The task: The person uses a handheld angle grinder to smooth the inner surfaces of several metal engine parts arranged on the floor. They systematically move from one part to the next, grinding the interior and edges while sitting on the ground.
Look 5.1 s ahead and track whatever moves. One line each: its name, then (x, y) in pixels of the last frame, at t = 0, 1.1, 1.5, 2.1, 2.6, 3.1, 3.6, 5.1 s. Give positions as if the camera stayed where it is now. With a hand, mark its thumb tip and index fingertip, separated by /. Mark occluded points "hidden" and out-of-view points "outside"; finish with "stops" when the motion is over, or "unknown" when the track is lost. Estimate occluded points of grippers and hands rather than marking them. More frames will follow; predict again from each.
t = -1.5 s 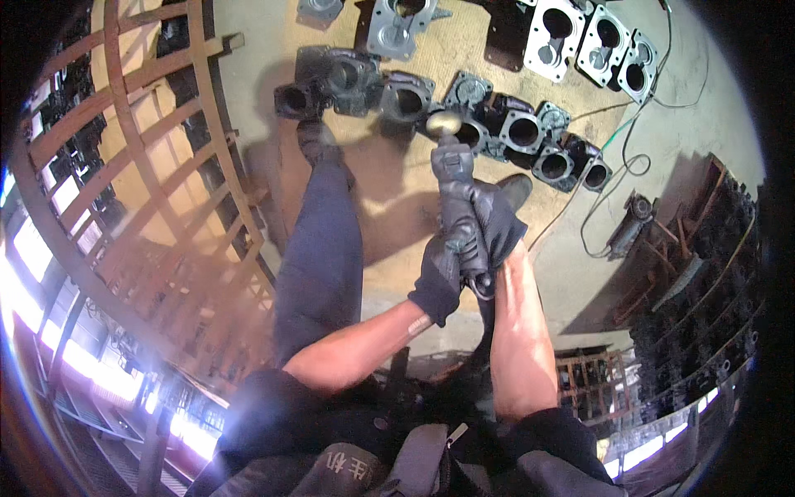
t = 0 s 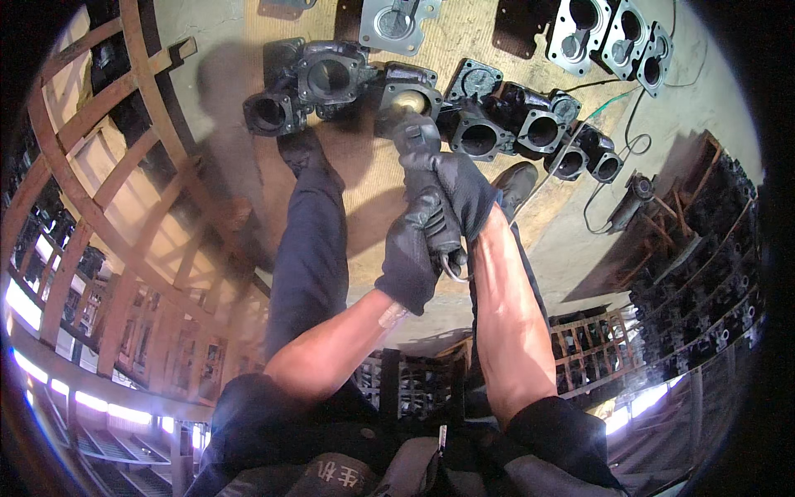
black corded handheld grinder with wire brush: (426, 186) (427, 170) (429, 184) (427, 184) (427, 172) (427, 186) stops
left hand: (422, 200)/(440, 200) (418, 175)/(437, 176) (420, 192)/(439, 195) (417, 195)/(437, 199) (419, 173)/(438, 173) (418, 192)/(441, 196) (417, 197)/(439, 198) (416, 203)/(435, 205)
right hand: (410, 163)/(410, 172) (408, 150)/(411, 152) (413, 158)/(407, 161) (408, 160)/(407, 165) (408, 149)/(414, 153) (408, 157)/(409, 168) (404, 160)/(409, 168) (411, 172)/(411, 174)

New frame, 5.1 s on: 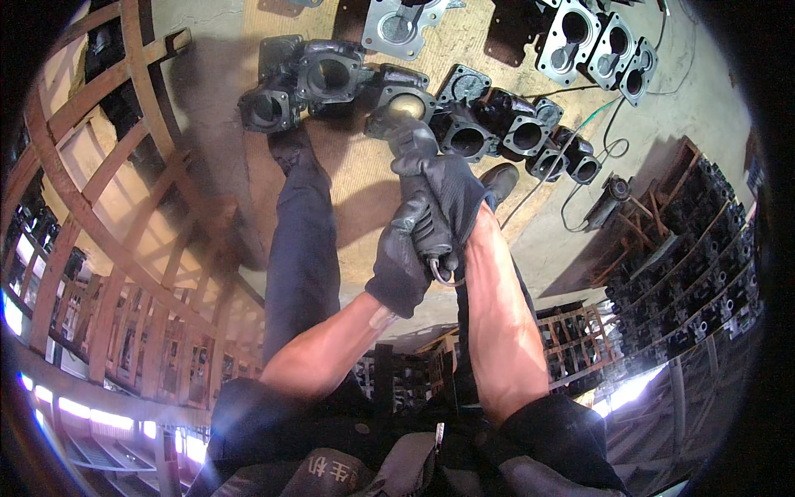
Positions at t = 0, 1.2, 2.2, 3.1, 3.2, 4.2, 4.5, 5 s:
black corded handheld grinder with wire brush: (422, 190) (423, 186) (420, 193) (423, 197) (423, 197) (420, 191) (419, 169) (414, 186)
left hand: (413, 201)/(431, 204) (418, 195)/(433, 199) (416, 210)/(429, 211) (421, 212)/(432, 217) (421, 211)/(433, 215) (418, 199)/(433, 207) (415, 174)/(429, 178) (409, 196)/(420, 207)
right hand: (407, 172)/(406, 174) (407, 161)/(407, 172) (408, 182)/(400, 178) (408, 187)/(405, 183) (406, 186)/(405, 184) (404, 163)/(405, 170) (407, 143)/(404, 152) (402, 163)/(404, 176)

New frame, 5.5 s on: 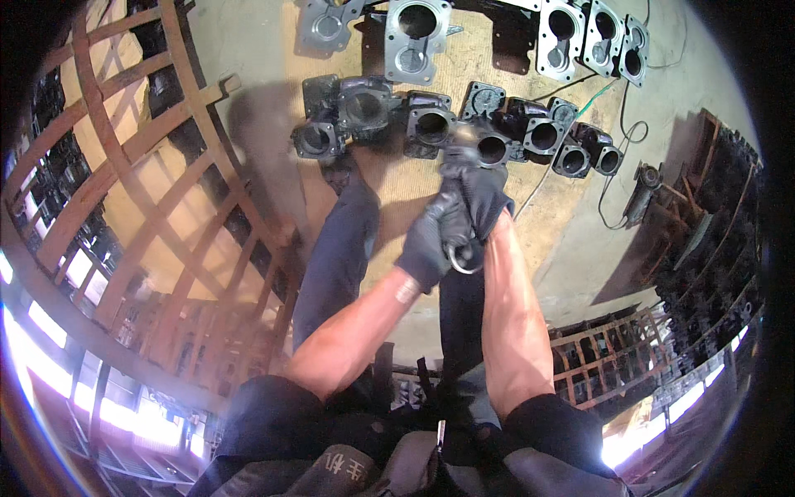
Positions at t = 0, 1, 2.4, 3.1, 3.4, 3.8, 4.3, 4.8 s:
black corded handheld grinder with wire brush: (458, 193) (364, 175) (362, 170) (364, 170) (362, 169) (362, 157) (361, 169) (359, 169)
left hand: (451, 196)/(466, 198) (375, 198)/(383, 206) (356, 182)/(372, 188) (354, 177)/(369, 182) (351, 176)/(365, 180) (353, 160)/(370, 162) (349, 176)/(371, 183) (349, 176)/(367, 183)
right hand: (460, 158)/(458, 161) (354, 161)/(357, 170) (350, 147)/(349, 159) (353, 153)/(356, 156) (353, 150)/(355, 156) (356, 139)/(358, 144) (353, 150)/(355, 155) (348, 146)/(352, 151)

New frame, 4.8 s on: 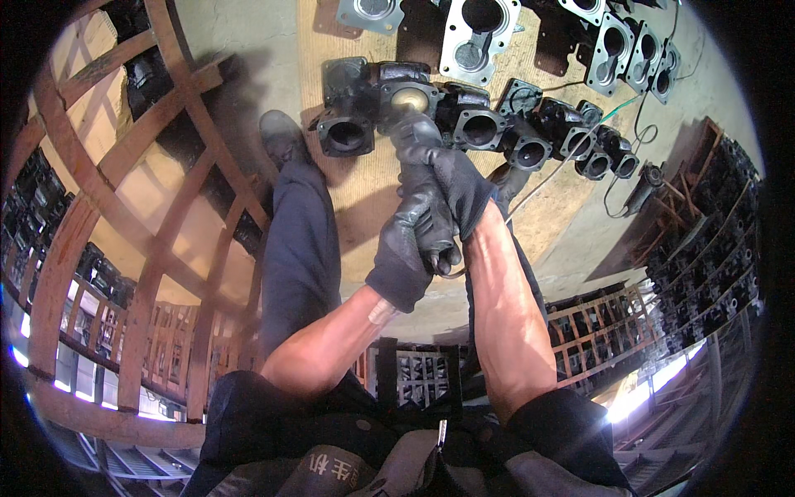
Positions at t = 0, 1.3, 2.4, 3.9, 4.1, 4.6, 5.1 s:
left hand: (420, 194)/(440, 203) (425, 198)/(438, 201) (429, 198)/(450, 205) (421, 201)/(443, 207) (417, 183)/(437, 188) stops

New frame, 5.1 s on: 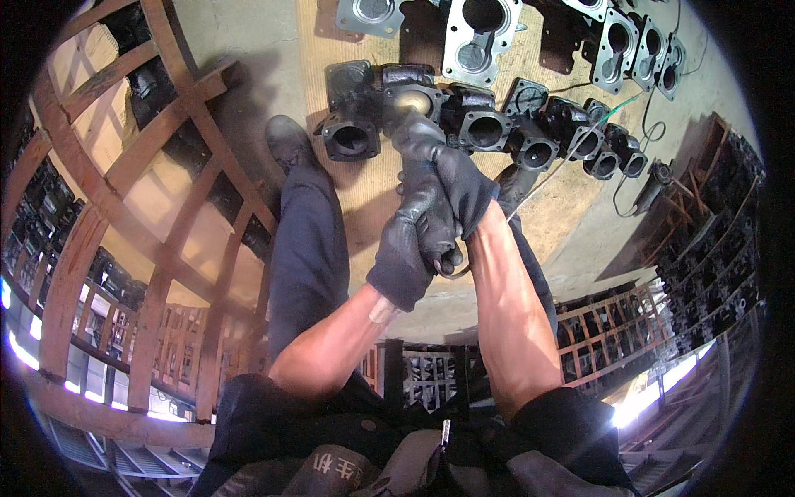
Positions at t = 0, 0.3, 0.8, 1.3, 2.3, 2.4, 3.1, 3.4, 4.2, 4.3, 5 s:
left hand: (420, 190)/(440, 193) (422, 180)/(439, 176) (424, 199)/(443, 199) (423, 183)/(442, 185) (417, 189)/(438, 193) (418, 190)/(439, 193) (420, 190)/(441, 196) (426, 179)/(444, 183) (422, 185)/(441, 188) (423, 196)/(444, 198) (428, 195)/(445, 199)

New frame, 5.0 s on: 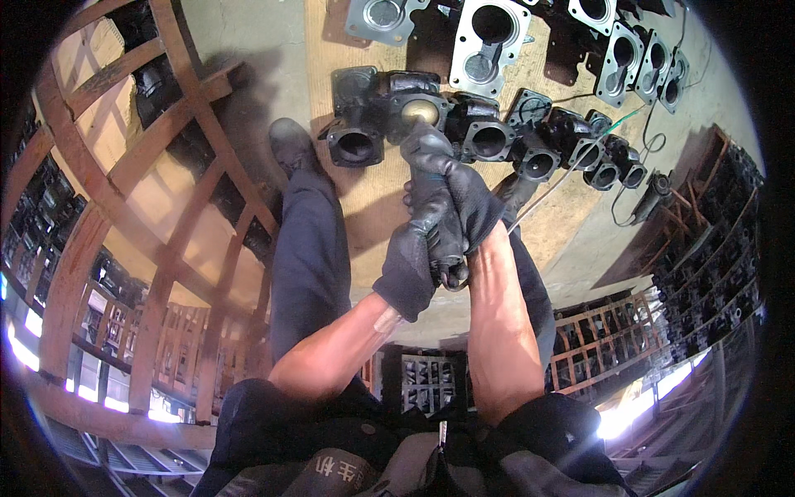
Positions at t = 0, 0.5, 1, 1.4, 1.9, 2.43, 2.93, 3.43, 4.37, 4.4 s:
black corded handheld grinder with wire brush: (436, 196) (437, 200) (405, 238) (377, 227) (374, 227) (369, 222) (366, 227) (362, 214) (365, 227) (364, 228)
left hand: (432, 205)/(448, 209) (437, 207)/(451, 213) (407, 257)/(423, 251) (373, 241)/(390, 239) (369, 241)/(386, 238) (362, 235)/(380, 232) (355, 237)/(375, 241) (352, 216)/(376, 218) (350, 236)/(372, 230) (349, 237)/(371, 232)
right hand: (426, 159)/(416, 164) (424, 159)/(413, 163) (388, 210)/(386, 221) (364, 207)/(364, 212) (360, 206)/(363, 214) (359, 202)/(358, 207) (361, 209)/(360, 212) (348, 184)/(349, 190) (355, 202)/(357, 208) (356, 206)/(356, 210)

